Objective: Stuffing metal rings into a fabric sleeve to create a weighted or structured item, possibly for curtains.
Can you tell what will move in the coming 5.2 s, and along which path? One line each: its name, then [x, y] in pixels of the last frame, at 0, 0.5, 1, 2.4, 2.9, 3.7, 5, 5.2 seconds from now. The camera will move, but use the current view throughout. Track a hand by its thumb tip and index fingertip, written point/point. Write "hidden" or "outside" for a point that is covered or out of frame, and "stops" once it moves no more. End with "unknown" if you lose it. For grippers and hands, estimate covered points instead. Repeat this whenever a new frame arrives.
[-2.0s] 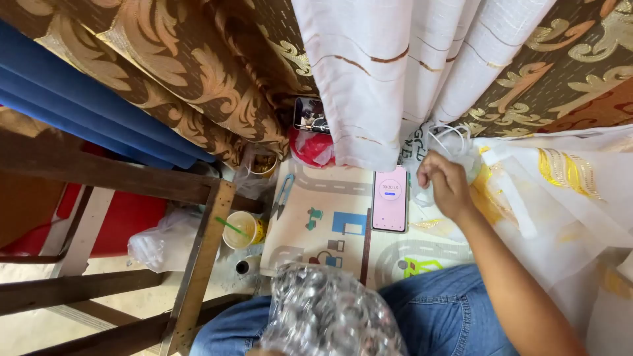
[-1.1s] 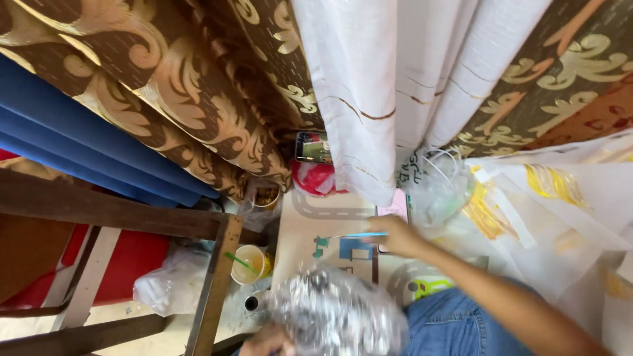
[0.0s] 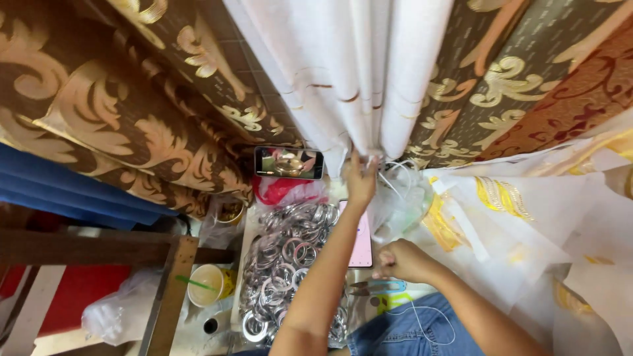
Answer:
phone with pink timer screen: [359, 237] [359, 237] [353, 234] [355, 186] [356, 176] [350, 172] stops
needle with white thread: [417, 314] [420, 310] hidden hidden hidden hidden outside outside
white curtain with brown stripes: [346, 84] [343, 74] [338, 88] [346, 58] [355, 96] stops
left hand: [376, 159]/[358, 145] [357, 167]/[356, 163] [336, 201]/[330, 204] [354, 157]/[342, 141] [324, 157]/[327, 150] [357, 233]/[356, 219] unknown
right hand: [379, 274]/[393, 274] [371, 246]/[386, 250] [364, 227]/[371, 226] [366, 197]/[382, 205] [371, 188]/[385, 195] [358, 224]/[364, 231] outside outside

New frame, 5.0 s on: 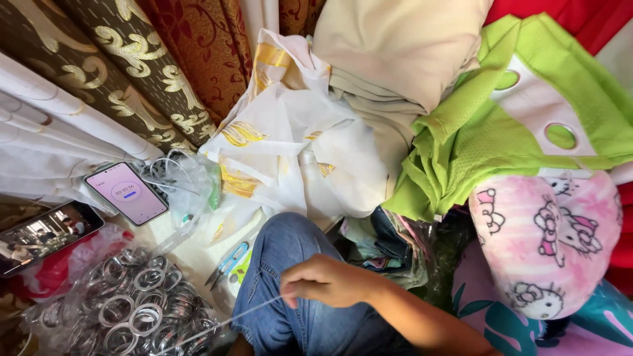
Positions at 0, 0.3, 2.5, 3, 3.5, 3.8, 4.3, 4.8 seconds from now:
pink Hello Kitty neck pillow: [544, 237] [544, 237] [544, 237] [544, 237] outside outside outside outside
needle with white thread: [232, 318] [270, 339] hidden hidden hidden hidden hidden hidden
right hand: [281, 295]/[289, 309] [336, 303]/[345, 318] unknown

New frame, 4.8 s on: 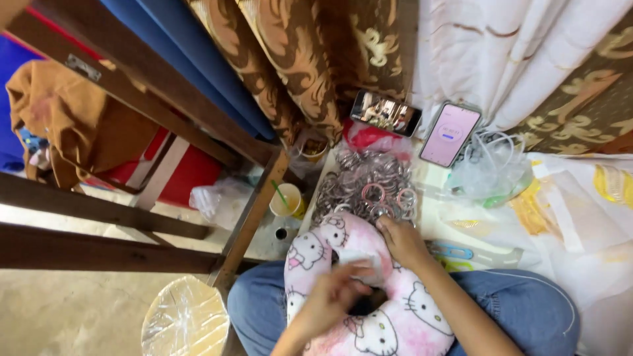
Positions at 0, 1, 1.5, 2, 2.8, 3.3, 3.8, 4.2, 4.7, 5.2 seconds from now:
pink Hello Kitty neck pillow: [366, 302] [391, 309] [390, 313] [384, 338] [383, 294] [383, 285] [383, 280] stops
needle with white thread: hidden [478, 294] [491, 294] [492, 292] stops
left hand: [360, 282]/[360, 256] [322, 247]/[329, 246] [358, 264]/[369, 260] [366, 344]/[387, 321] [380, 302]/[366, 289] [347, 307]/[368, 288] [377, 292]/[374, 291] [373, 285]/[368, 292] stops
right hand: [381, 227]/[381, 230] outside outside/[430, 325] unknown

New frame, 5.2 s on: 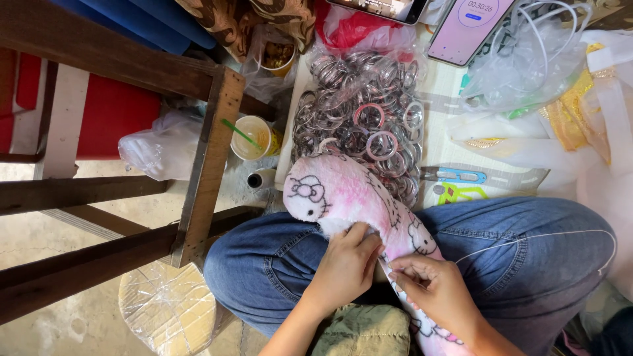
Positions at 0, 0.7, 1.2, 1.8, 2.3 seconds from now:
left hand: [382, 249]/[374, 253] [380, 245]/[364, 263] [377, 245]/[371, 259] [382, 234]/[367, 259] [382, 237]/[375, 241]
right hand: [392, 275]/[389, 269] [391, 274]/[393, 270] [391, 265]/[390, 262] [396, 263]/[395, 259] [398, 262]/[393, 255]

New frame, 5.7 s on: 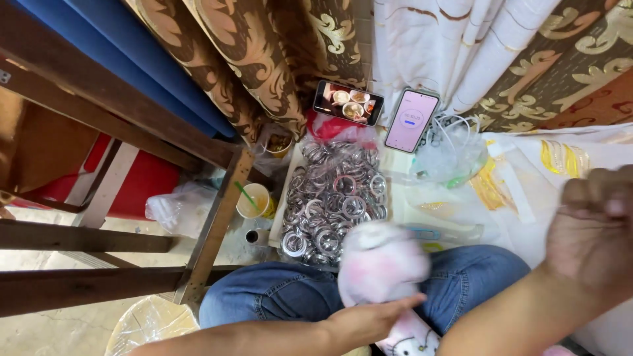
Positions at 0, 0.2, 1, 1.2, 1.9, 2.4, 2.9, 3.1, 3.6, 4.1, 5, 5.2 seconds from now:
pink Hello Kitty neck pillow: [391, 292] [376, 317] [361, 309] [363, 309] [373, 319] [371, 315] [372, 312] [371, 311] [369, 310] [369, 312] stops
left hand: [371, 317]/[396, 304] [354, 331]/[368, 314] [345, 318]/[352, 310] [352, 315]/[358, 306] [343, 323]/[349, 324] [348, 315]/[356, 319] [343, 315]/[350, 321] [344, 313]/[353, 318] [349, 309]/[355, 313] [350, 313]/[357, 317] [356, 318]/[363, 320] [359, 317]/[363, 321]
right hand: outside/[632, 208] [604, 171]/[607, 181] [381, 333]/[385, 341] [382, 345]/[386, 355] outside [371, 347]/[373, 355] [368, 341]/[367, 347] [368, 338]/[367, 341] [372, 334]/[370, 337] [377, 334]/[373, 335] [379, 329]/[377, 333] [380, 328]/[378, 333]

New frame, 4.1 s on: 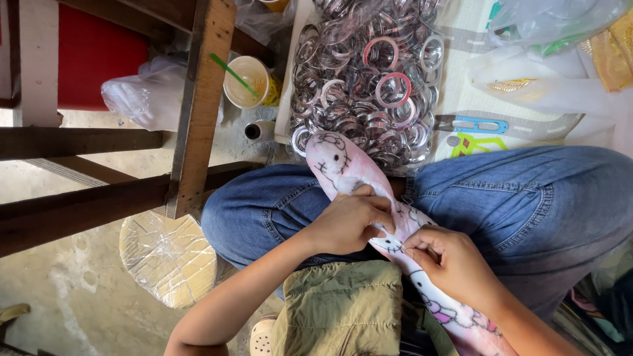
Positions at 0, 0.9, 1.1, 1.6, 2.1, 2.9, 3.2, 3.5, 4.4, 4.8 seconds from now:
pink Hello Kitty neck pillow: [404, 229] [401, 232] [403, 233] [405, 232] [401, 229] [402, 224] [404, 224] [399, 231] [407, 242] [405, 239]
left hand: [380, 231]/[389, 236] [385, 232]/[394, 236] [389, 233]/[395, 239] [385, 232]/[395, 239] [373, 237]/[386, 240] [353, 221]/[382, 231] [353, 220]/[371, 225] [362, 218]/[376, 220] [362, 231]/[377, 227] [386, 223]/[379, 217]
right hand: [411, 252]/[406, 253] [415, 250]/[413, 254] [417, 250]/[414, 255] [418, 251]/[416, 258] [402, 244]/[400, 245] [388, 242]/[384, 237] [376, 242]/[377, 243] [412, 257]/[396, 234] [450, 240]/[429, 205] [439, 250]/[416, 233]

